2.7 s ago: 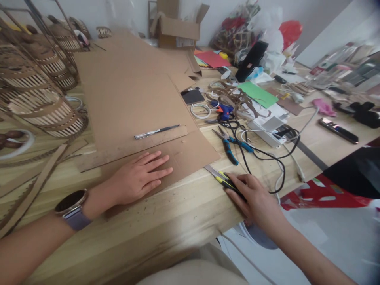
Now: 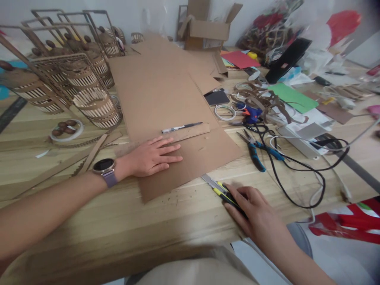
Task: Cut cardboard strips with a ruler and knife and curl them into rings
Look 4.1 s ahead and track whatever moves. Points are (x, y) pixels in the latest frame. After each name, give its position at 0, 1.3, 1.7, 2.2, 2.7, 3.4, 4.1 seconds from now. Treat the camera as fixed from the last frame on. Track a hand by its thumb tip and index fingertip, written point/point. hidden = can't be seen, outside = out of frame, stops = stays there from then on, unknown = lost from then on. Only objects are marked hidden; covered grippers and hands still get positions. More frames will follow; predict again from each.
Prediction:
yellow and black utility knife: (226, 196) (195, 207) (186, 211) (179, 210) (179, 209) (179, 200) (185, 216)
left hand: (169, 165)/(181, 160) (169, 164)/(181, 159) (169, 165)/(181, 159) (169, 164)/(181, 159) (169, 165)/(181, 159) (168, 167)/(181, 161) (165, 169)/(170, 155)
right hand: (225, 199)/(221, 181) (192, 211)/(191, 193) (186, 215)/(184, 197) (180, 214)/(178, 198) (181, 214)/(177, 199) (185, 206)/(176, 193) (193, 230)/(182, 201)

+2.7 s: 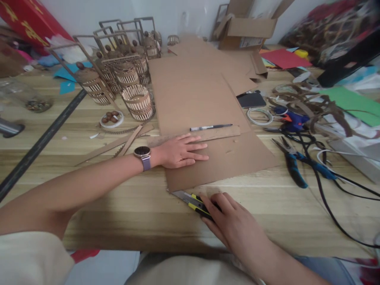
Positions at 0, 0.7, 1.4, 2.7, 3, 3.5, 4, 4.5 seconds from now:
yellow and black utility knife: (201, 207) (201, 198) (208, 215) (221, 218) stops
thin cardboard strip: hidden hidden (203, 192) (219, 181) (224, 178) (230, 185) (260, 167) (240, 149)
left hand: (194, 162)/(207, 159) (194, 164)/(206, 160) (192, 165)/(197, 153) (165, 159)/(163, 148) (161, 160)/(161, 154) (165, 169)/(164, 163) (167, 173)/(165, 166) (246, 219)/(238, 219)
right hand: (203, 211)/(200, 197) (207, 205)/(199, 190) (215, 230)/(206, 199) (238, 177)/(233, 177) (238, 180)/(241, 181) (244, 189)/(241, 183) (280, 178)/(284, 187) (243, 157)/(232, 154)

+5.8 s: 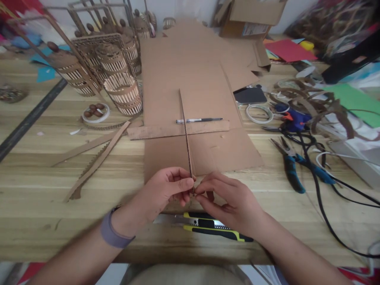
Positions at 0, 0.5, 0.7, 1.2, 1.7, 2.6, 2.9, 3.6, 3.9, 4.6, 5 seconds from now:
thin cardboard strip: (188, 142) (188, 142) (186, 142) (182, 127) (182, 126) (216, 143) (200, 139) (204, 143) (199, 141) (192, 142) (187, 135)
left hand: (203, 181)/(192, 185) (203, 183)/(192, 186) (202, 182)/(191, 185) (201, 182)/(191, 183) (201, 181)/(187, 186) (198, 187)/(196, 191) (196, 189)/(198, 196) (203, 198)/(199, 192) (205, 191)/(204, 189) (202, 186)/(205, 188) (198, 181)/(186, 185)
right hand: (200, 194)/(197, 198) (200, 191)/(196, 196) (200, 193)/(195, 198) (196, 194)/(194, 198) (195, 195)/(197, 200) (202, 181)/(196, 171) (204, 186)/(195, 180) (207, 183)/(206, 185) (203, 185)/(201, 188) (205, 186)/(201, 189) (193, 204)/(194, 196)

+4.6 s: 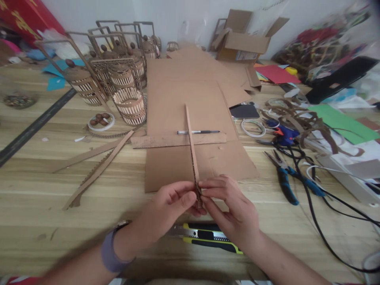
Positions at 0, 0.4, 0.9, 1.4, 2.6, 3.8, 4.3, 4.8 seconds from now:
thin cardboard strip: (193, 153) (188, 146) (197, 150) (201, 151) (201, 149) (209, 156) (210, 153) (213, 146)
left hand: (203, 195)/(205, 197) (198, 190)/(186, 194) (200, 193)/(196, 192) (199, 195)/(194, 196) (198, 198)/(196, 199) (199, 201)/(208, 187) (197, 200)/(199, 179) (209, 186)/(214, 182)
right hand: (204, 195)/(201, 198) (194, 213)/(194, 205) (199, 193)/(201, 192) (200, 197)/(199, 199) (201, 195)/(198, 200) (199, 198)/(197, 203) (204, 195)/(202, 200) (201, 196)/(201, 189)

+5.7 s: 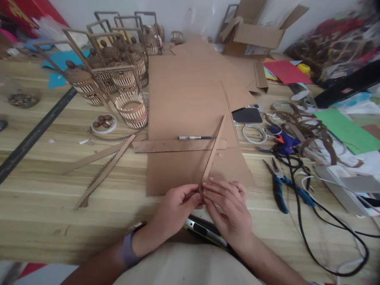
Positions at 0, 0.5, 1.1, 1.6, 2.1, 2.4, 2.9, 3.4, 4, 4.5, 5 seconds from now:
yellow and black utility knife: (208, 233) (208, 233) (208, 233) (206, 231) (219, 210) (220, 201) (243, 193) (230, 197) (233, 182) (216, 196) (218, 194)
thin cardboard strip: (212, 155) (215, 154) (214, 157) (200, 145) (192, 140) (197, 142) stops
left hand: (206, 194)/(211, 192) (207, 193)/(212, 194) (204, 193)/(207, 199) (195, 179)/(196, 185) (181, 171)/(186, 175) (186, 177)/(189, 181) (186, 176)/(190, 179) (185, 175)/(189, 179) (186, 177)/(189, 180) stops
right hand: (207, 197)/(203, 197) (213, 191)/(208, 190) (214, 191)/(209, 191) (195, 219)/(199, 202) (225, 216)/(216, 212) (209, 208)/(203, 179) (244, 167)/(235, 164) (224, 176)/(218, 171) (226, 187)/(225, 168) (208, 203)/(204, 186) (210, 197)/(206, 186)

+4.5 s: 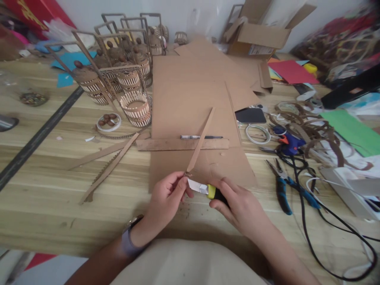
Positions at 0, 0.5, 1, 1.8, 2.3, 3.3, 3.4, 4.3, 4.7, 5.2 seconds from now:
yellow and black utility knife: (218, 195) (220, 193) (221, 196) (221, 205) (222, 207) (222, 207) (222, 207) (224, 208) (225, 208) (229, 217)
thin cardboard strip: (200, 142) (200, 142) (206, 140) (213, 146) (213, 147) (210, 147) (210, 147) (209, 152) (210, 151) (209, 154)
left hand: (189, 175)/(192, 180) (188, 177)/(192, 180) (189, 180)/(191, 192) (193, 185)/(194, 199) (193, 185)/(196, 197) (193, 186)/(197, 195) (193, 186)/(197, 196) (194, 186)/(201, 189) (194, 187)/(201, 188) (196, 189)/(202, 193)
right hand: (210, 201)/(206, 185) (212, 195)/(208, 185) (207, 199)/(203, 173) (213, 201)/(197, 177) stops

